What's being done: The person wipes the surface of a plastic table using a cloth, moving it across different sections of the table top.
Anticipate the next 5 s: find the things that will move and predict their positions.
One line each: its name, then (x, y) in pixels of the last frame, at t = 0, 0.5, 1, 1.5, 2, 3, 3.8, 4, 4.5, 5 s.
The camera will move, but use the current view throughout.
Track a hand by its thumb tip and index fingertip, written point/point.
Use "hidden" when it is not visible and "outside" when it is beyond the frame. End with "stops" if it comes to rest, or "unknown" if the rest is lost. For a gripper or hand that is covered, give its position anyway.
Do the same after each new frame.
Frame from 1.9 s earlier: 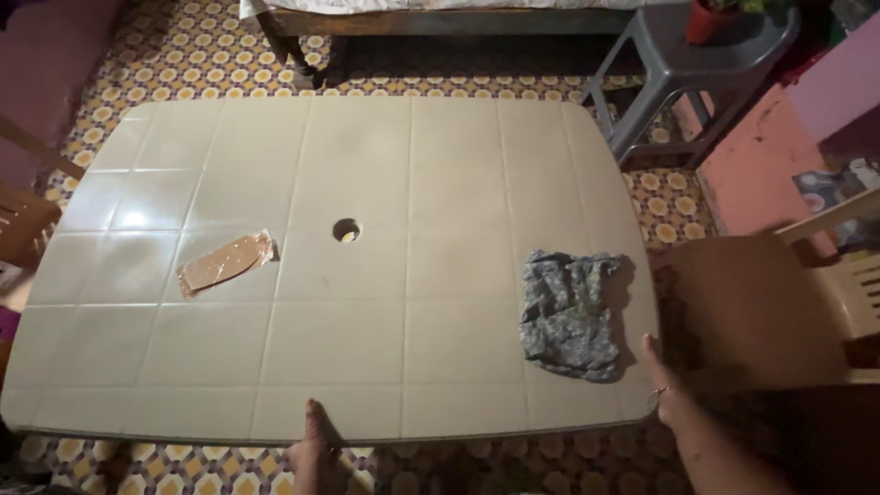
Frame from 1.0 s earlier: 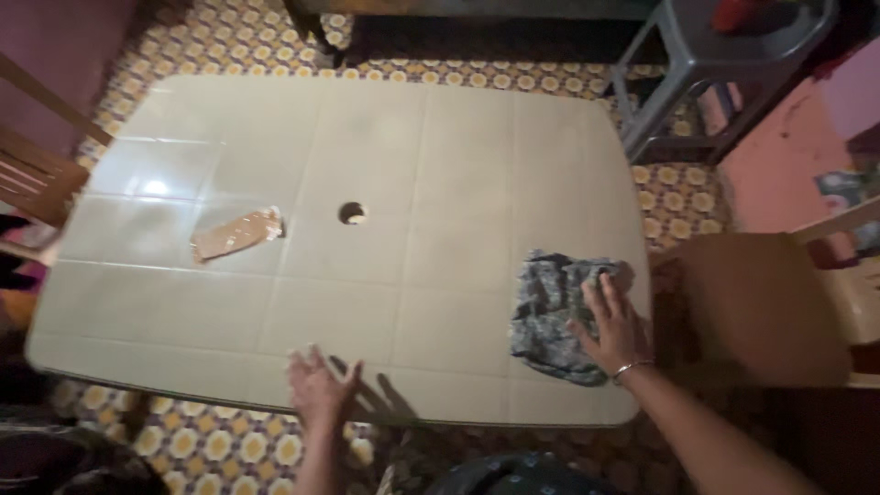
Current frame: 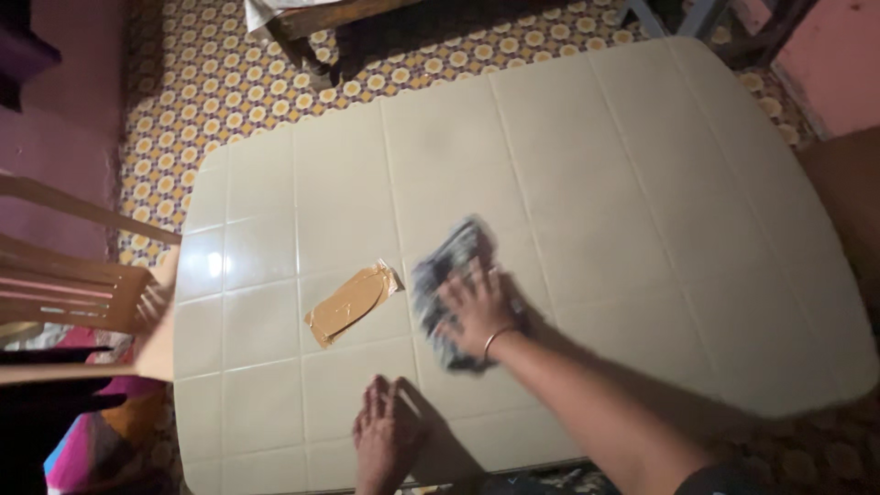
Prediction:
grey patterned cloth: (463, 293) (683, 307) (524, 341) (643, 360) (680, 367) (786, 341) (681, 337) (738, 340) (550, 299) (298, 390)
left hand: (430, 435)/(395, 377) (410, 420)/(390, 352) (403, 415)/(384, 348) (408, 407)/(382, 337) (410, 409)/(380, 340) (434, 416)/(386, 345) (435, 413)/(399, 369) (423, 416)/(389, 373) (341, 447)/(323, 411) (286, 448)/(271, 425)
right hand: (444, 327)/(448, 284) (638, 318)/(661, 292) (489, 392)/(490, 347) (626, 399)/(620, 367) (617, 376)/(657, 357) (735, 335)/(789, 322) (633, 368)/(646, 321) (680, 356)/(714, 315) (529, 309)/(559, 274) (312, 422)/(317, 374)

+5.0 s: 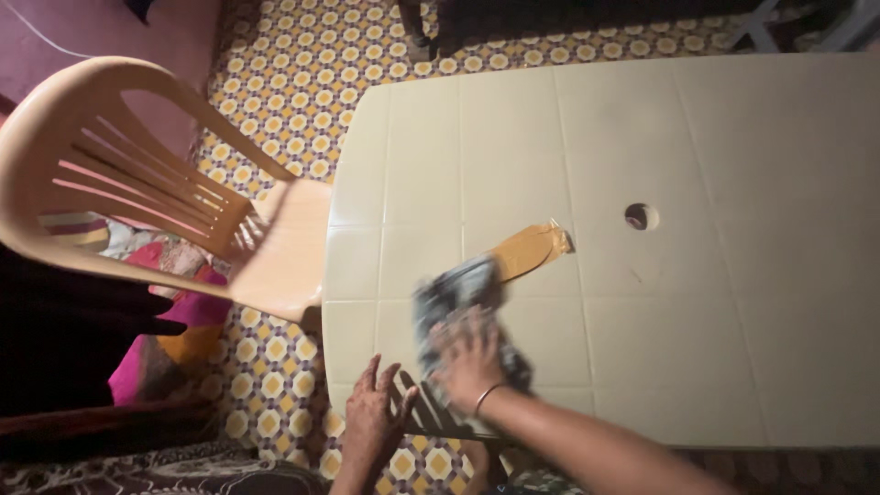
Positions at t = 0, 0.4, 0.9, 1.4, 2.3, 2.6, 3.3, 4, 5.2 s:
grey patterned cloth: (467, 327) (555, 314) (574, 328) (369, 336) (302, 404) (311, 277) (305, 412) (553, 411) (516, 379)
left hand: (417, 389)/(395, 363) (396, 386)/(375, 342) (376, 393)/(354, 357) (361, 426)/(303, 368) (315, 439)/(293, 392) (350, 478)/(289, 410) (292, 481)/(235, 462) (310, 411)/(298, 399) (380, 392)/(320, 342)
right hand: (437, 368)/(444, 320) (535, 352)/(544, 310) (535, 368)/(548, 328) (386, 366)/(358, 340) (333, 429)/(303, 424) (309, 297)/(295, 281) (318, 449)/(282, 437) (583, 466)/(550, 438) (523, 433)/(496, 390)

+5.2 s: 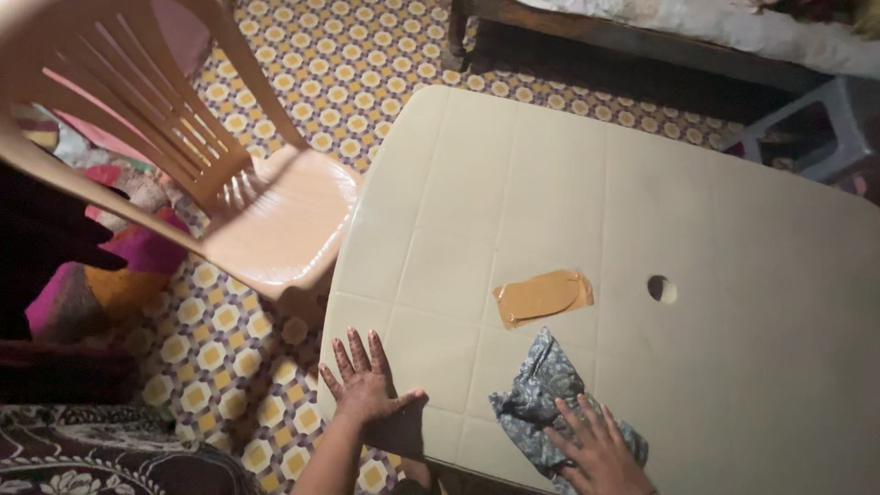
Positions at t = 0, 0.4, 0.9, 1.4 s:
grey patterned cloth: (557, 412) (449, 274) (460, 295) (445, 333)
left hand: (422, 395)/(369, 331) (413, 415)/(368, 329) (417, 419)/(372, 330) (413, 431)/(372, 338)
right hand: (554, 466)/(537, 419) (420, 298)/(430, 258) (435, 331)/(442, 284) (424, 370)/(421, 321)

